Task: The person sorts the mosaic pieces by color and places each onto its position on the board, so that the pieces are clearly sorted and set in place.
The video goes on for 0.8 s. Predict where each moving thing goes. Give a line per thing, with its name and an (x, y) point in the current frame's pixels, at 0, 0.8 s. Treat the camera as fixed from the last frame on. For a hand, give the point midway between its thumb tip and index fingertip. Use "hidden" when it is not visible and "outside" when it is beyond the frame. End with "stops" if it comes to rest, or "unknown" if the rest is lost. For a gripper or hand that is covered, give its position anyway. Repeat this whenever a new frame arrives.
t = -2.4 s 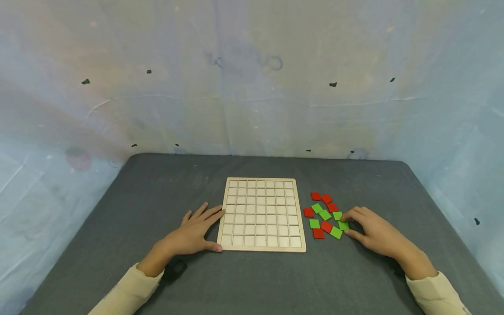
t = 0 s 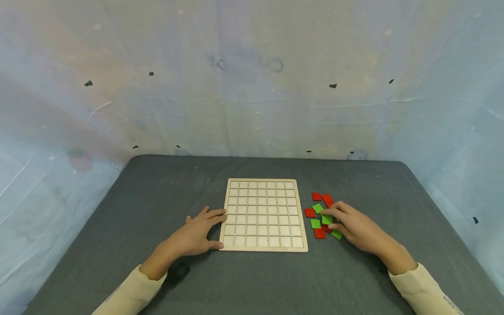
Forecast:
green square mosaic tile: (327, 220) (301, 213)
right hand: (323, 223) (297, 216)

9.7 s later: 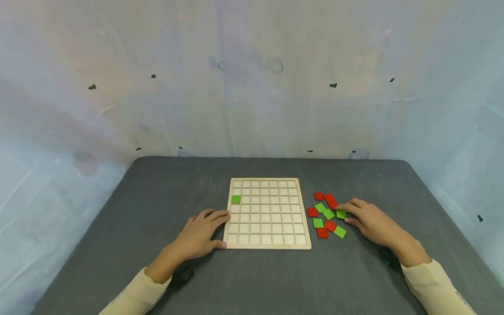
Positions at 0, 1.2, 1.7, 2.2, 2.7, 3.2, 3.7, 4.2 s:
green square mosaic tile: (342, 214) (324, 214) (314, 218) (310, 218) (305, 217) (295, 211) (283, 203) (268, 194)
right hand: (337, 216) (320, 217) (311, 220) (306, 221) (301, 220) (292, 214) (280, 206) (265, 197)

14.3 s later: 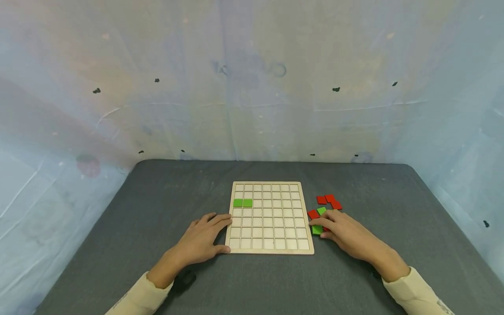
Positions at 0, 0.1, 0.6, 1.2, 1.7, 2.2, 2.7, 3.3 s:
green square mosaic tile: (317, 230) (318, 230) (314, 229) (306, 226) (299, 223) (293, 221) (286, 214) hidden
right hand: (312, 232) (312, 232) (309, 232) (301, 229) (294, 228) (287, 225) (282, 218) unknown

